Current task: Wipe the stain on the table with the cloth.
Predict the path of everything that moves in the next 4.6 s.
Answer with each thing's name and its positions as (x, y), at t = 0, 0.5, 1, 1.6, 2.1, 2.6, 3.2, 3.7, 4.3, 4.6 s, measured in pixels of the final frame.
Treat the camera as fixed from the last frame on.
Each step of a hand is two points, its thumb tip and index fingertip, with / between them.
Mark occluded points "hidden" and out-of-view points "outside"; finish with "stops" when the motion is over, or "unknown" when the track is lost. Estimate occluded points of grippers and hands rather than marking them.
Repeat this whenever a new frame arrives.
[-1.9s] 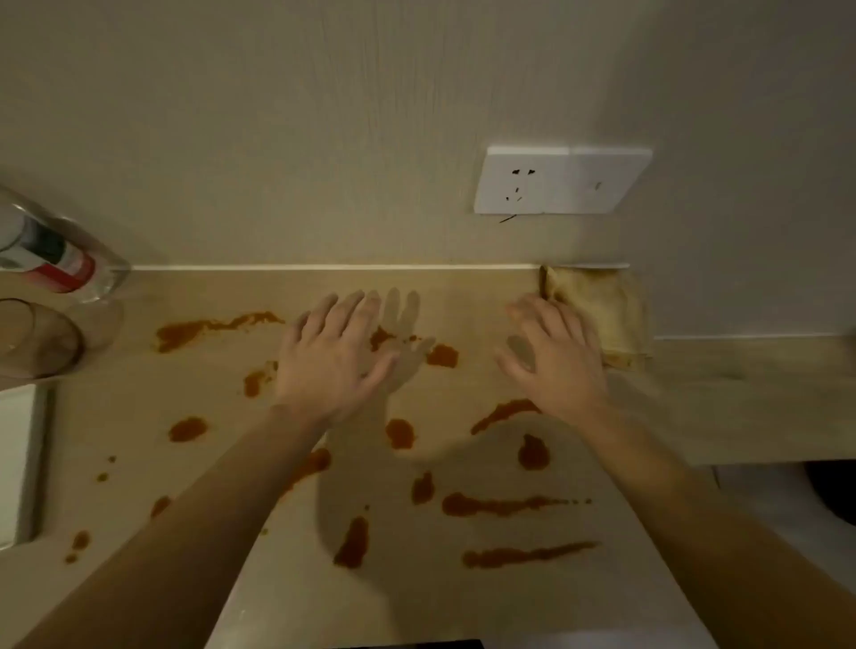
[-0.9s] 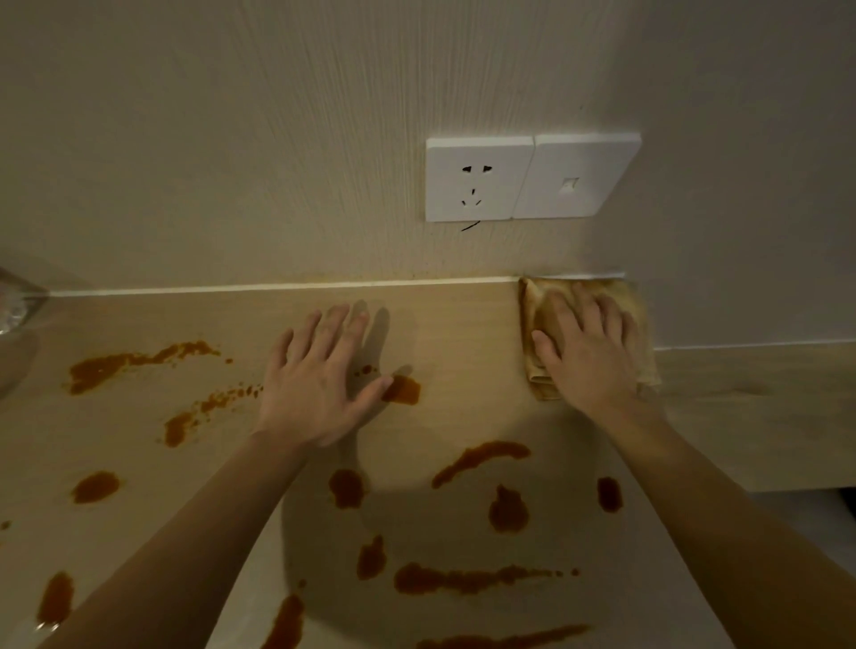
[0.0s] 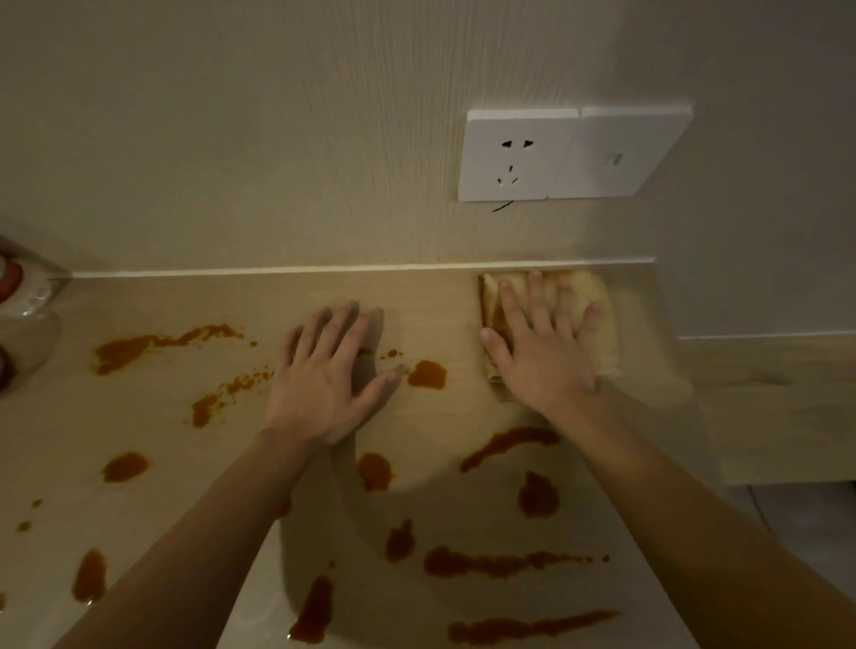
folded yellow stained cloth: (550, 328) (516, 338) (513, 357) (481, 380) (455, 368) (412, 351) (386, 343) (410, 348) (443, 385) (433, 376)
left hand: (392, 367)/(368, 307) (376, 361)/(352, 304) (369, 358)/(346, 300) (364, 380)/(345, 320) (340, 382)/(319, 318) (320, 373)/(299, 309) (305, 362)/(285, 304) (311, 351)/(291, 296) (335, 364)/(317, 309) (349, 382)/(332, 326)
right hand: (490, 325)/(511, 277) (464, 336)/(485, 287) (464, 362)/(484, 309) (432, 388)/(449, 332) (408, 369)/(427, 315) (372, 356)/(395, 304) (350, 351)/(373, 298) (371, 357)/(395, 303) (403, 395)/(424, 335) (386, 392)/(410, 330)

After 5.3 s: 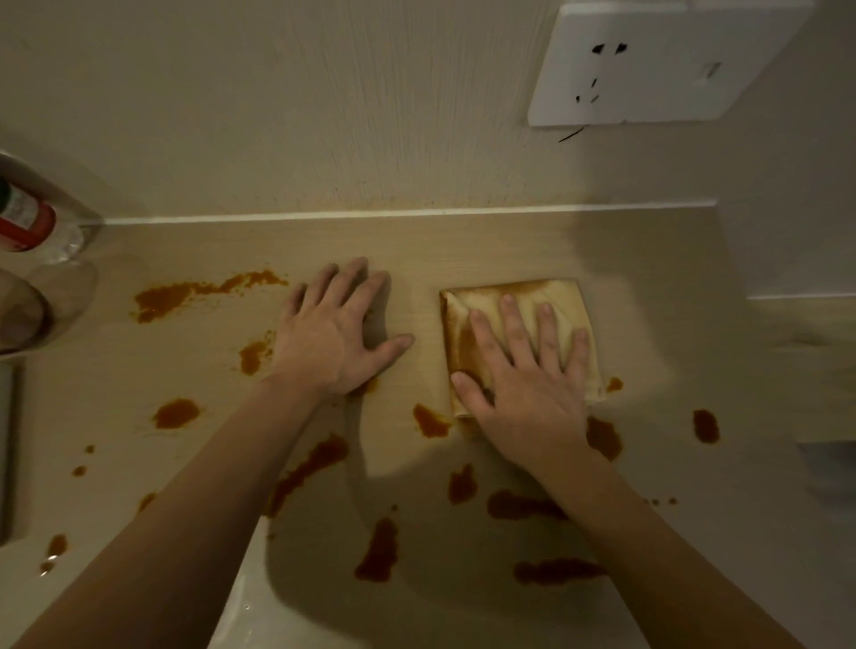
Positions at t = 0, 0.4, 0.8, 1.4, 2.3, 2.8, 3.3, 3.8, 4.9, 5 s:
folded yellow stained cloth: (522, 347) (514, 345) (524, 362) (528, 382) (470, 453) (483, 429) (525, 423) (576, 407) (638, 435) (634, 412)
right hand: (457, 369)/(480, 305) (445, 361)/(472, 299) (457, 378)/(486, 314) (458, 394)/(489, 330) (405, 497)/(424, 419) (408, 469)/(436, 395) (451, 450)/(478, 380) (508, 419)/(530, 356) (569, 452)/(590, 386) (560, 423)/(586, 361)

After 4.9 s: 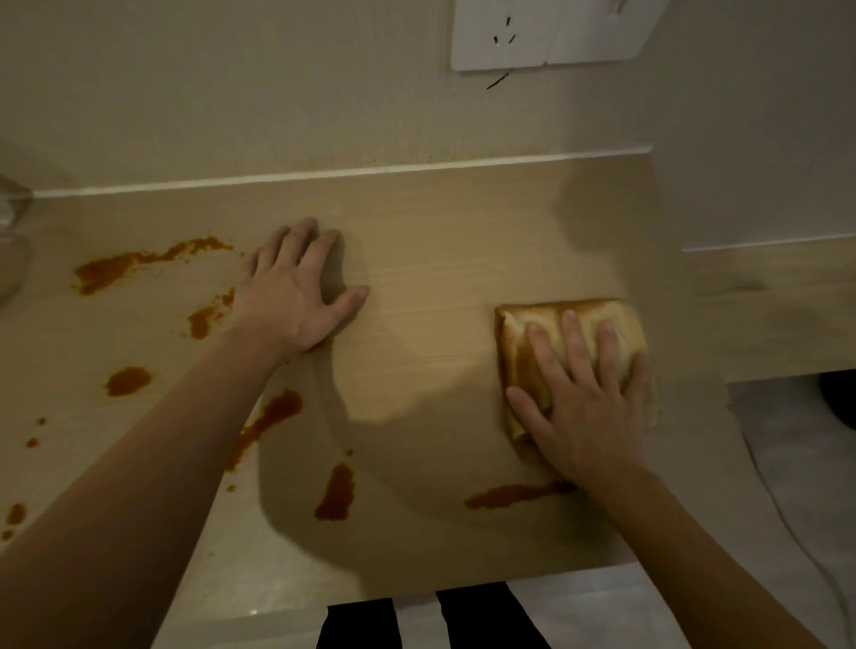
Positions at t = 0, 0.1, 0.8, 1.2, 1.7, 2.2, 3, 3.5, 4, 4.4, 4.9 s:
folded yellow stained cloth: (575, 368) (571, 347) (628, 347) (609, 404) (566, 420) (632, 389) (625, 417) (624, 407) (619, 409) (606, 444) (505, 463)
right hand: (512, 388)/(534, 329) (503, 362)/(529, 305) (563, 363)/(580, 305) (550, 437)/(561, 374) (502, 465)/(516, 392) (569, 412)/(588, 351) (561, 440)/(572, 379) (554, 430)/(574, 366) (550, 434)/(568, 374) (537, 466)/(560, 410) (437, 506)/(456, 425)

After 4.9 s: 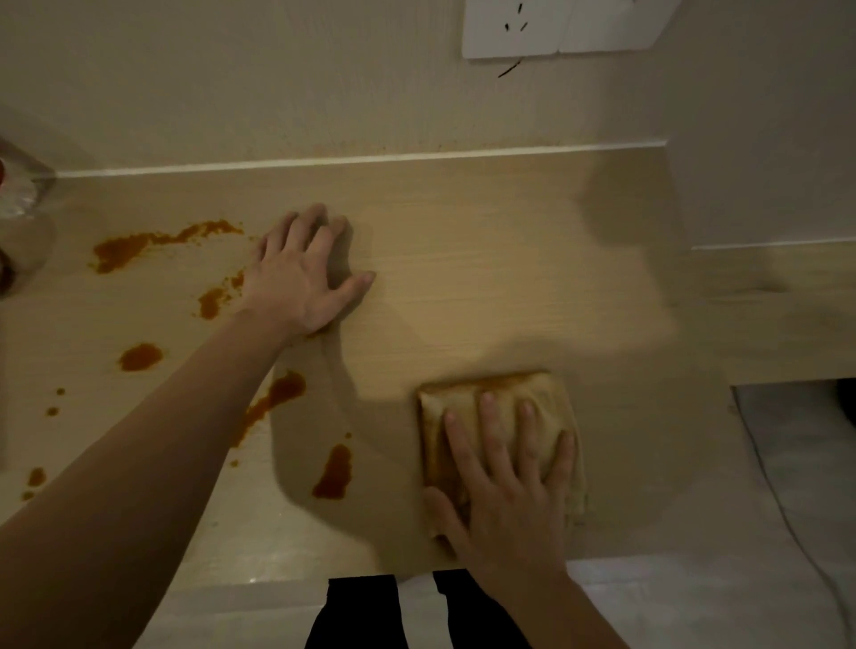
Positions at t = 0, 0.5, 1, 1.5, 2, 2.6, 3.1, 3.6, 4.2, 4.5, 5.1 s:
folded yellow stained cloth: (500, 454) (476, 418) (455, 413) (455, 414) (457, 372) (468, 395) (457, 470) (431, 410) (412, 465) (336, 424) (324, 449)
left hand: (371, 272)/(336, 221) (370, 277)/(359, 220) (482, 415)/(464, 351) (515, 412)/(469, 347) (516, 375)/(481, 314) (524, 391)/(491, 329) (514, 471)/(477, 404) (485, 415)/(453, 350) (464, 476)/(436, 404) (388, 429)/(359, 360) (379, 460)/(352, 387)
right hand: (431, 492)/(454, 415) (408, 447)/(436, 378) (551, 399)/(564, 348) (563, 375)/(570, 314) (580, 358)/(588, 301) (556, 361)/(564, 300) (543, 369)/(556, 307) (519, 383)/(524, 323) (488, 387)/(492, 334) (466, 392)/(471, 336) (402, 420)/(404, 360)

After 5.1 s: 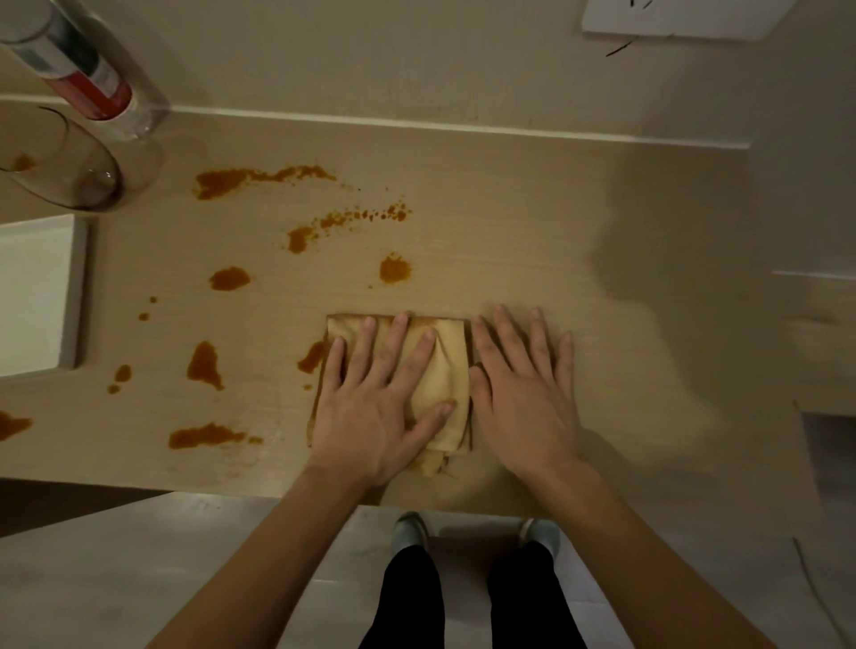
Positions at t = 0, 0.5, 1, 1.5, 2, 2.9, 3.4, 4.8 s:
folded yellow stained cloth: (393, 385) (343, 403) (374, 365) (371, 307) (405, 270) (392, 230) (341, 295) (370, 312)
left hand: (446, 401)/(424, 332) (391, 421)/(370, 353) (426, 383)/(413, 315) (417, 324)/(398, 263) (453, 281)/(439, 224) (439, 242)/(426, 188) (386, 308)/(363, 251) (419, 332)/(407, 269)
right hand: (476, 364)/(477, 313) (478, 343)/(497, 288) stops

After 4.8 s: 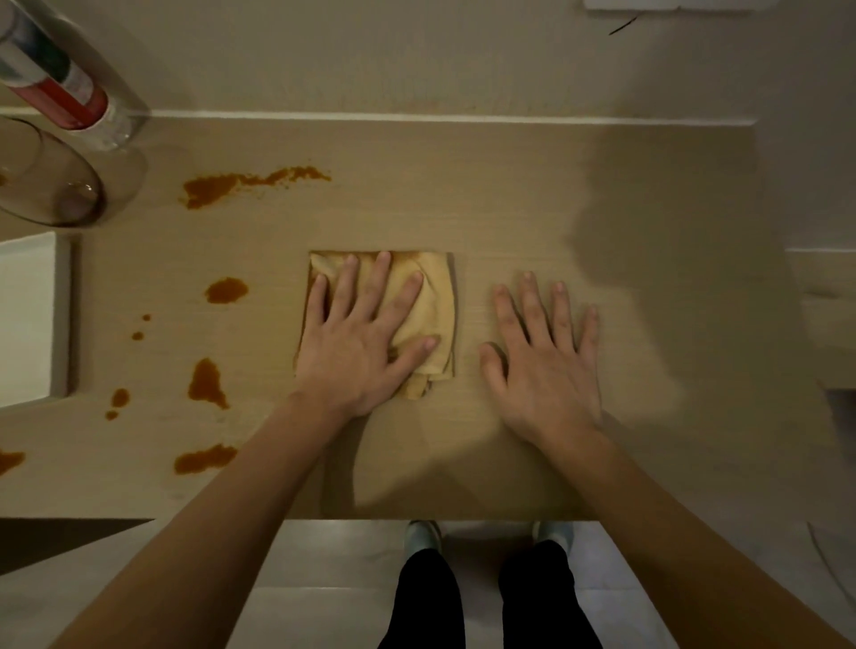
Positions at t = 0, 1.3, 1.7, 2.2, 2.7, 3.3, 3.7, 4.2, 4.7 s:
folded yellow stained cloth: (379, 317) (366, 331) (336, 323) (269, 348) (243, 378) (236, 375) (231, 376) (237, 348) (231, 401)
left hand: (432, 335)/(413, 270) (422, 330)/(397, 272) (389, 328)/(370, 268) (313, 365)/(303, 303) (292, 390)/(283, 323) (285, 384)/(273, 319) (279, 393)/(266, 326) (282, 355)/(268, 291) (285, 416)/(276, 353)
right hand: (486, 342)/(504, 283) (445, 315)/(456, 260) (421, 325)/(422, 280) (363, 317)/(376, 269) (334, 324)/(370, 275) (337, 324)/(371, 271) (333, 306)/(370, 253) (329, 285)/(364, 233) (327, 285)/(360, 232)

